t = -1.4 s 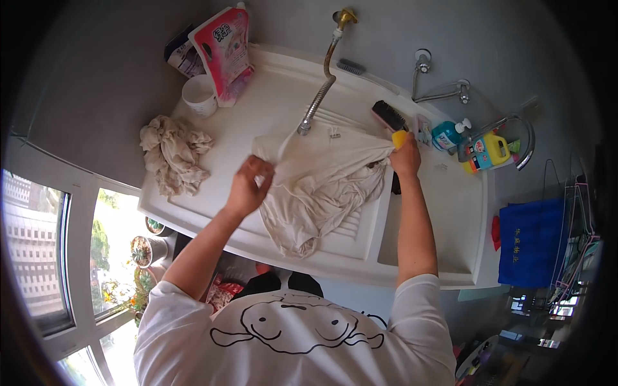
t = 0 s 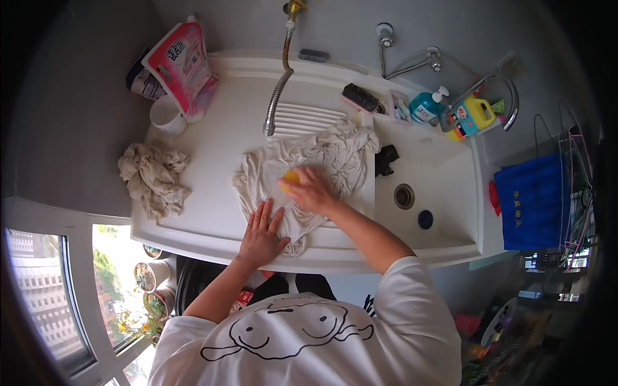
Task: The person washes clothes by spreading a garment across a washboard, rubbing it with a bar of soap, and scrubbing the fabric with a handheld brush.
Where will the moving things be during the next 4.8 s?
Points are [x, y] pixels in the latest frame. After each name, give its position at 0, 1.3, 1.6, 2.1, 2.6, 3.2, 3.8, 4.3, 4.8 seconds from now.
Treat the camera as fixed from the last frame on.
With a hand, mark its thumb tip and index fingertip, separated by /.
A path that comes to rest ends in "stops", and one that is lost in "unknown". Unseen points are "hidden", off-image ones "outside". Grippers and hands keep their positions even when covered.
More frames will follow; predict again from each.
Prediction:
wet white garment: [304, 179] [308, 168] [302, 177] [304, 169] [297, 170] [306, 157] [245, 152] [228, 168] [259, 182]
yellow soap bar: [291, 179] [266, 208] [284, 139] [261, 189] [275, 136] [310, 128] [218, 156] [317, 139] [294, 150]
left hand: [287, 241]/[281, 209] [306, 272]/[307, 244] [296, 256]/[293, 240] [249, 239]/[247, 233] [226, 211]/[224, 207] [289, 183]/[263, 172] [150, 127]/[143, 124] [246, 213]/[242, 198] [287, 221]/[262, 191]
right hand: [290, 193]/[280, 181] [267, 223]/[255, 211] [275, 153]/[273, 139] [265, 198]/[253, 189] [282, 140]/[276, 128] [296, 138]/[308, 129] [202, 153]/[205, 145] [307, 132]/[308, 125] [291, 162]/[284, 148]

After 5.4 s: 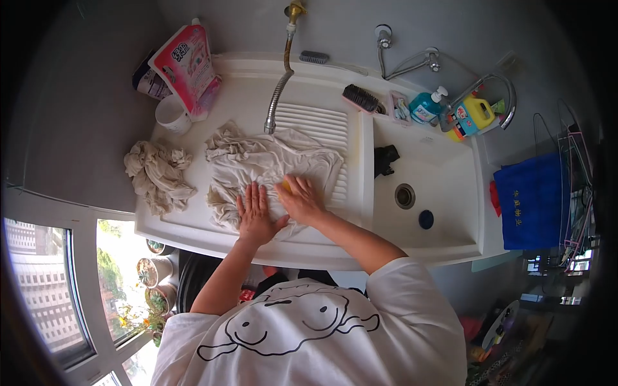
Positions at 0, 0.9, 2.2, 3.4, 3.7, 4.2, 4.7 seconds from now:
wet white garment: [270, 174] [277, 189] [261, 202] [265, 202] [250, 199] [269, 151] [272, 156]
yellow soap bar: [287, 186] [358, 129] [254, 157] [179, 117] stops
pink scrub brush with dark bristles: [360, 98] [360, 98] [360, 98] [360, 98] [360, 98] [360, 98] [340, 103]
left hand: [286, 219]/[259, 186] [313, 228]/[312, 221] [294, 229]/[282, 202] [283, 181]/[277, 153] [252, 180]/[242, 159] [267, 152]/[258, 127] [293, 45]/[288, 33]
right hand: [284, 200]/[277, 187] [349, 136]/[359, 128] [243, 143]/[234, 153] [288, 180]/[301, 152] [279, 172]/[281, 156] [336, 113]/[349, 96] [336, 115]/[347, 101]

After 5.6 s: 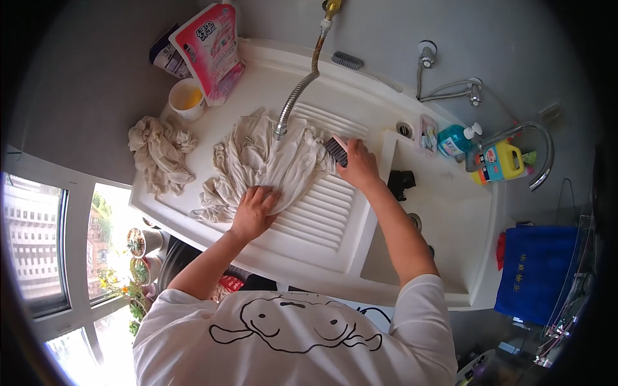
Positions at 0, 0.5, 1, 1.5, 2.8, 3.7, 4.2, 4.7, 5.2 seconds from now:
wet white garment: [266, 164] [247, 168] [258, 173] [249, 177] [297, 188] [289, 185] [284, 183] [254, 180] [289, 185]
pink scrub brush with dark bristles: [338, 151] [268, 180] [334, 134] [255, 157] [385, 131] [336, 139] [358, 158] [363, 140] [393, 127]
left hand: [271, 215]/[278, 195] [256, 223]/[259, 214] [254, 225]/[255, 218] [252, 224]/[255, 217] [246, 173]/[247, 174] unknown
right hand: [344, 166]/[352, 144] [269, 195]/[260, 168] [329, 141]/[337, 117] [279, 155]/[281, 132] [379, 124]/[386, 117] [327, 148]/[340, 125] [350, 147]/[355, 147] [368, 123]/[368, 121] [409, 91]/[407, 92]

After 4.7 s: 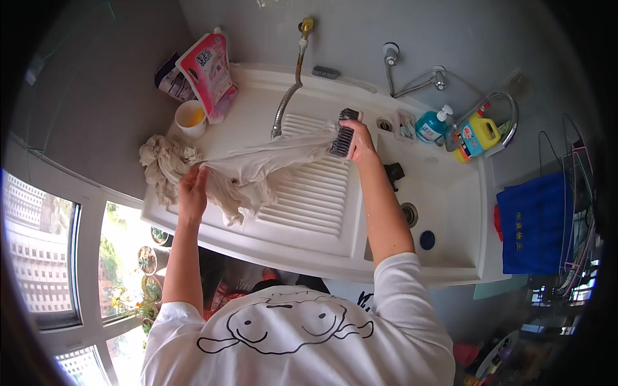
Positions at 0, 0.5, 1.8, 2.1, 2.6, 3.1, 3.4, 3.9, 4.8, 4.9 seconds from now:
wet white garment: [259, 171] [290, 163] [282, 174] [286, 164] [292, 160] [278, 173] [289, 162] [284, 165] [266, 169] [268, 172]
pink scrub brush with dark bristles: [346, 133] [359, 106] [270, 135] [257, 156] [244, 173] [299, 124] [264, 179] [328, 134] [295, 101] [251, 138]
left hand: [206, 170]/[211, 164] [288, 182]/[279, 168] [268, 193]/[263, 174] [267, 196]/[260, 177] [263, 210]/[258, 189] [263, 207]/[258, 186] [256, 204]/[250, 180] [247, 204]/[245, 177] [248, 206]/[248, 181] [249, 206]/[248, 182]
right hand: [347, 118]/[347, 117] [365, 77]/[365, 79] [275, 148]/[279, 134] [263, 169]/[248, 149] [261, 162]/[253, 143] [296, 131]/[296, 115] [284, 170]/[282, 146] [328, 144]/[329, 121] [290, 108]/[291, 100] [255, 150]/[246, 132]

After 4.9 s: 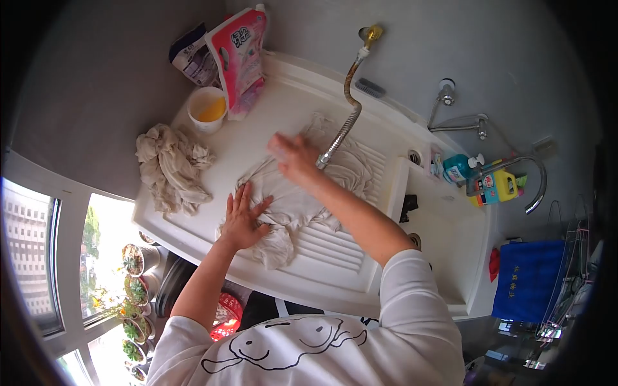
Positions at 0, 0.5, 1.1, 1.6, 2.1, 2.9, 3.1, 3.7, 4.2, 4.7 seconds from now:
wet white garment: [295, 193] [306, 189] [298, 179] [302, 184] [297, 178] [311, 177] [318, 174] [299, 180] [285, 166] [318, 196]
pink scrub brush with dark bristles: [280, 149] [379, 180] [390, 139] [378, 163] [363, 134] [378, 148] [284, 206] [333, 139] [345, 213] [359, 167]
left hand: [267, 230]/[269, 201] [268, 230]/[258, 203] [215, 161]/[212, 147] [266, 232]/[263, 216] [282, 219]/[259, 183] [282, 221]/[259, 182] [280, 222]/[260, 183] [273, 215]/[263, 178] [315, 171]/[305, 150] [276, 232]/[296, 222]
right hand: [282, 164]/[275, 141] [371, 172]/[371, 176] [383, 135]/[385, 131] [374, 169]/[389, 161] [357, 142]/[366, 124] [375, 159]/[384, 138] [299, 205]/[297, 176] [334, 155]/[339, 138] [340, 210]/[340, 198] [355, 178]/[364, 154]

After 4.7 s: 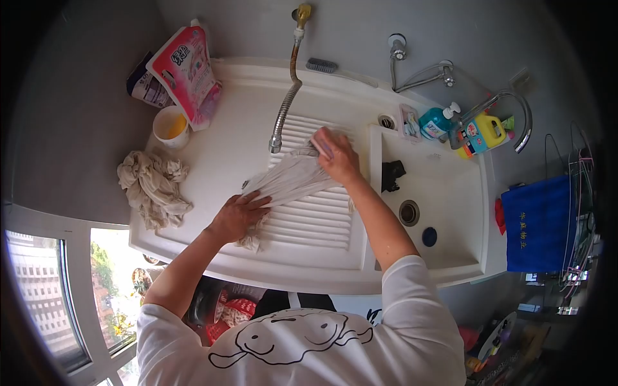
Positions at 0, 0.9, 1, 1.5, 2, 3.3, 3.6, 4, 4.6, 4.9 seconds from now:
wet white garment: [288, 181] [274, 175] [274, 174] [264, 192] [268, 191] [267, 184] [274, 194] [272, 190] [261, 199] [270, 193]
pink scrub brush with dark bristles: [323, 144] [343, 141] [318, 139] [264, 166] [302, 144] [347, 147] [362, 183] [367, 200] [270, 165] [272, 122]
left hand: [254, 225]/[271, 211] [230, 212]/[230, 207] [252, 194]/[250, 184] [259, 216]/[263, 208] [255, 185]/[251, 176] [232, 154]/[233, 153] [241, 171]/[239, 172] [326, 200]/[320, 171] [331, 251]/[325, 214] [331, 251]/[326, 214]
right hand: [322, 155]/[324, 130] [338, 152]/[344, 132] [312, 151]/[321, 131] [268, 178]/[263, 156] [297, 139]/[298, 147] [343, 143]/[342, 134] [359, 180]/[353, 171] [359, 193]/[370, 177] [273, 168]/[264, 155] [277, 132]/[272, 120]

